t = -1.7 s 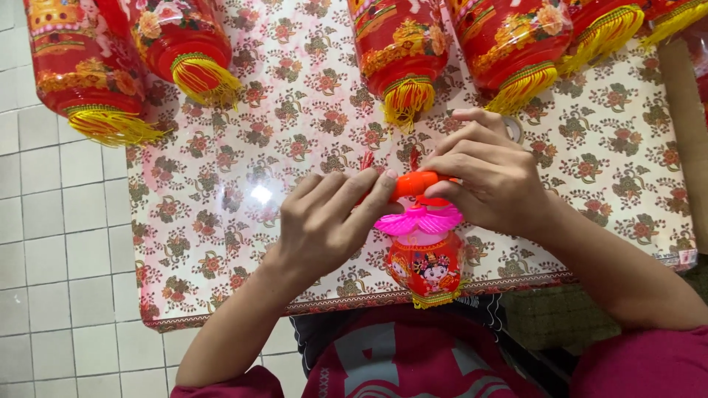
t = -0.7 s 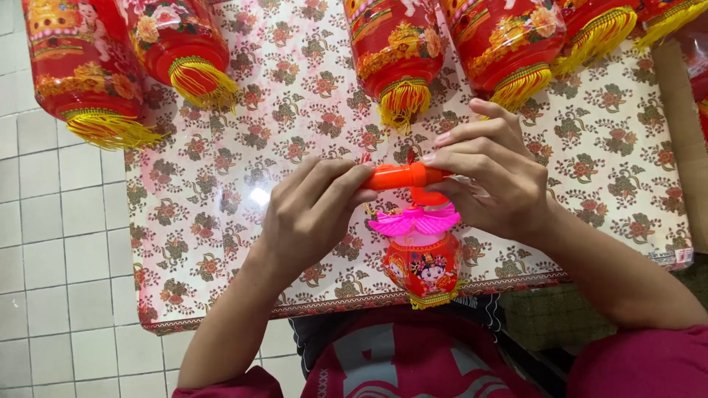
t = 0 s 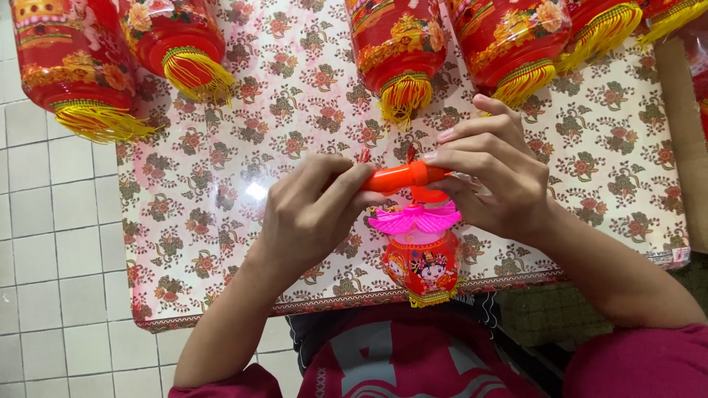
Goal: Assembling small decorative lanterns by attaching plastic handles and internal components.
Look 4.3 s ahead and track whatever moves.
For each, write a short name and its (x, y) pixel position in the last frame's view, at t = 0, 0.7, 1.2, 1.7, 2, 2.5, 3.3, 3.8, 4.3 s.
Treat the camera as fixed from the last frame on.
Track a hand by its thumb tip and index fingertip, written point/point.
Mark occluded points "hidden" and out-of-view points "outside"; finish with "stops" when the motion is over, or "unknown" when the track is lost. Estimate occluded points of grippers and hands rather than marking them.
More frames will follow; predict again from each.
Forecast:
orange tube handle of small lantern: (371, 182) (375, 184) (372, 181) (371, 192) (363, 181) (365, 179) (364, 173) (359, 166) (385, 126)
blue and white battery: hidden hidden hidden hidden (402, 168) (408, 175) (458, 135) hidden hidden
left hand: (384, 196)/(368, 167) (393, 201)/(374, 175) (393, 192)/(380, 160) (403, 212)/(381, 174) (376, 185)/(373, 173) (393, 193)/(379, 168) (391, 188)/(375, 163) (372, 174)/(365, 153) (421, 139)/(431, 122)
right hand: (432, 173)/(432, 160) (427, 178)/(428, 165) (424, 182)/(428, 164) (426, 182)/(422, 171) (431, 167)/(440, 151) (415, 179)/(412, 150) (487, 122)/(477, 120) (500, 149)/(526, 140) (460, 156)/(435, 128)

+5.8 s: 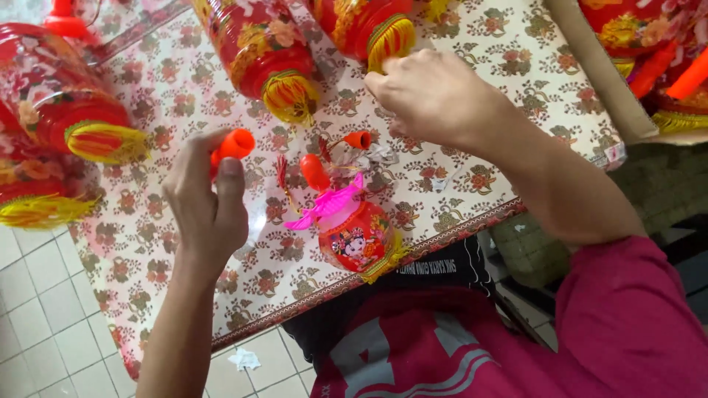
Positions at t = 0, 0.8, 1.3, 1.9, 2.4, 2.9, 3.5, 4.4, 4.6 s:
small red lantern with pink roof: (354, 232) (354, 232) (329, 209) (320, 216) stops
orange tube handle of small lantern: (225, 155) (246, 173) (233, 169) (271, 201) (260, 211) (258, 213) (262, 208) (254, 199) (256, 192)
left hand: (229, 157)/(240, 142) (250, 177)/(257, 153) (240, 171)/(247, 149) (270, 206)/(275, 177) (264, 212)/(276, 185) (280, 213)/(268, 190) (285, 216)/(261, 196) (263, 206)/(260, 177) (261, 199)/(262, 180)
right hand: (399, 123)/(392, 98) (327, 140)/(314, 123) (288, 130)/(293, 86) (286, 192)/(274, 182) (289, 195)/(274, 197) (296, 205)/(285, 183) (290, 208)/(289, 181) (281, 193)/(277, 170) (281, 194)/(285, 169)

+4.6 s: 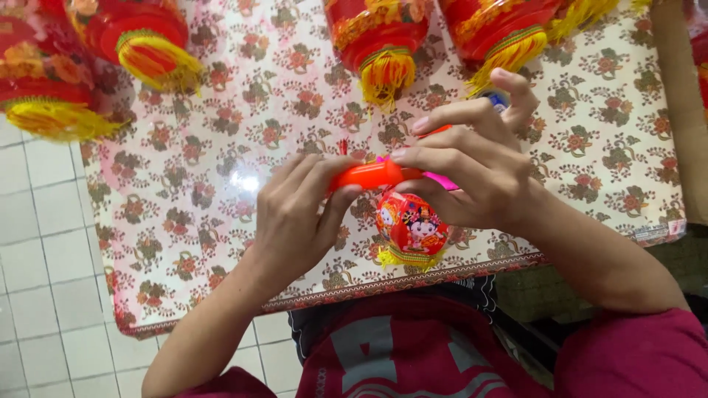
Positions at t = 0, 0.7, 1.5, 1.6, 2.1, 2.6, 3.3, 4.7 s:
small red lantern with pink roof: (414, 219) (414, 219) (412, 221) (411, 221) (325, 134) (367, 148) (366, 151) (358, 170)
orange tube handle of small lantern: (354, 177) (345, 178) (356, 174) (357, 174) (227, 124) (292, 141) stops
crumpled white cloth: (447, 157) (447, 157) (447, 157) (447, 157) (447, 157) (425, 108) (387, 186) (398, 168)
left hand: (359, 187)/(357, 164) (354, 183)/(341, 166) (402, 212)/(364, 174) (413, 227)/(363, 171) (282, 152)/(235, 92) (338, 165)/(299, 115) (341, 176)/(326, 140) (351, 186)/(326, 136)
right hand: (387, 188)/(398, 163) (378, 179)/(385, 165) (456, 118)/(444, 102) (465, 121)/(455, 105) (431, 158)/(423, 129) (426, 110)/(432, 97) (388, 175)/(391, 177) (398, 175)/(398, 171)

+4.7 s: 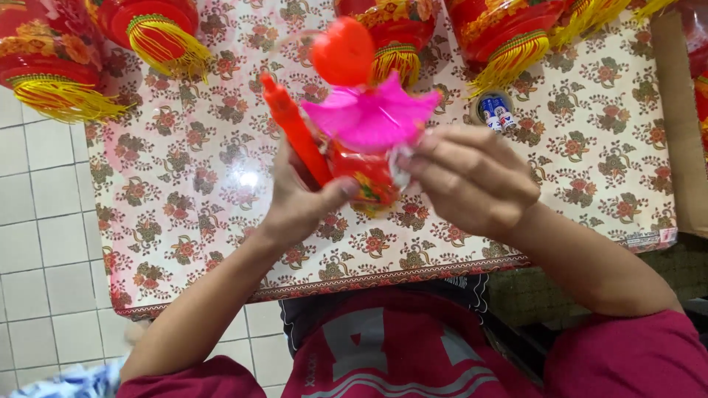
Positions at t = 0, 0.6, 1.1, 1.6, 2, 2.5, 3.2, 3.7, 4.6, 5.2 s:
small red lantern with pink roof: (365, 160) (350, 160) (362, 167) (365, 164) (364, 154) (372, 150) (365, 147) (359, 140) (371, 148) (368, 148)
orange tube handle of small lantern: (299, 135) (291, 119) (306, 132) (303, 126) (312, 132) (315, 138) (312, 137) (308, 136) (308, 141) (310, 143)
crumpled white cloth: (403, 164) (400, 155) (391, 167) (395, 154) (385, 169) (390, 163) (388, 170) (372, 191) (403, 136) (412, 145)
left hand: (356, 176)/(334, 128) (305, 160)/(320, 105) (341, 177)/(340, 130) (332, 171)/(341, 127) (321, 147)/(354, 115) (320, 144)/(351, 128) (309, 130)/(357, 132) (317, 140)/(369, 129) (315, 134)/(358, 122) (318, 149)/(363, 146)
right hand: (403, 168)/(403, 164) (413, 172)/(397, 174) (401, 180)/(393, 184) (418, 154)/(409, 152) (407, 175)/(391, 183) (410, 174)/(405, 175) (407, 179)/(398, 184) (393, 189)/(384, 194) (418, 142)/(415, 138) (413, 152)/(423, 144)

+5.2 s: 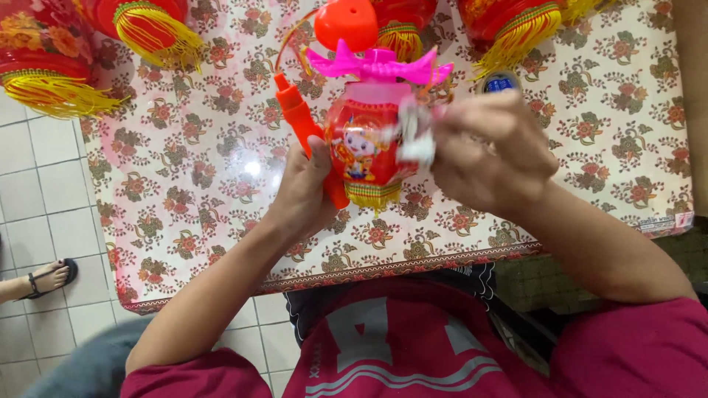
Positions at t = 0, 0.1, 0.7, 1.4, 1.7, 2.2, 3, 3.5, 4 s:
small red lantern with pink roof: (368, 138) (368, 138) (353, 116) (370, 125) (384, 120) (422, 94) (388, 125) (672, 62) outside
orange tube handle of small lantern: (308, 135) (304, 135) (290, 126) (300, 139) (297, 127) (283, 113) (333, 136) (583, 77) outside
crumpled white cloth: (414, 135) (417, 124) (380, 150) (378, 128) (376, 117) (374, 99) stops
left hand: (315, 141)/(363, 136) (313, 141)/(362, 135) (295, 126)/(348, 116) (332, 145)/(358, 123) (321, 134)/(345, 115) (273, 116)/(296, 118) (332, 133)/(335, 97) (619, 73)/(579, 68) outside
right hand: (416, 142)/(426, 133) (416, 132)/(432, 123) (395, 155)/(399, 153) (414, 147)/(404, 94) (385, 172)/(408, 74) (437, 124)/(456, 35) (392, 167)/(432, 81) (651, 151)/outside outside

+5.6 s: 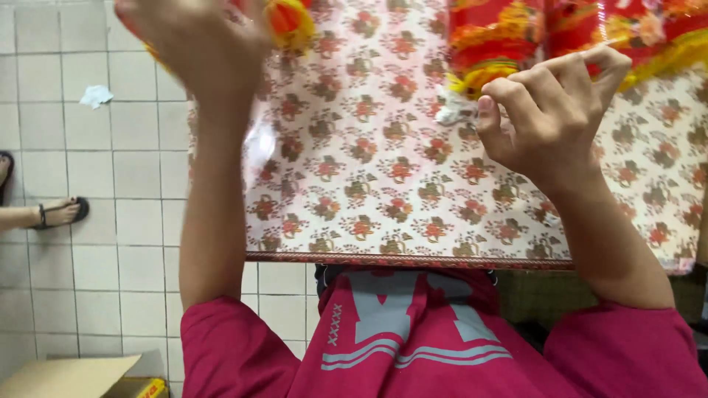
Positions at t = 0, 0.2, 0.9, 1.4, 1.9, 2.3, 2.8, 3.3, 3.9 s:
large red lantern with yellow tassel: hidden (178, 18) (309, 14) (244, 38) (183, 21) (284, 55) (320, 59) (341, 40) (341, 40)
large red lantern with yellow tassel: (282, 11) (282, 11) outside outside outside stops
orange tube handle of large lantern: hidden hidden hidden hidden (420, 79) (545, 86) (488, 137) (486, 140) (490, 143)
left hand: outside/(213, 7) outside (307, 40)/outside (141, 85)/outside (76, 53)/(114, 28) (227, 86)/(234, 16) (267, 80)/(292, 20) (486, 144)/(480, 120) (474, 141)/(476, 128)
right hand: (494, 93)/(495, 95) (466, 91)/(465, 91) (374, 46)/outside (365, 46)/outside (396, 110)/(401, 93) (547, 91)/(534, 85) (490, 137)/(473, 131) (495, 137)/(495, 163) (481, 161)/(479, 124)

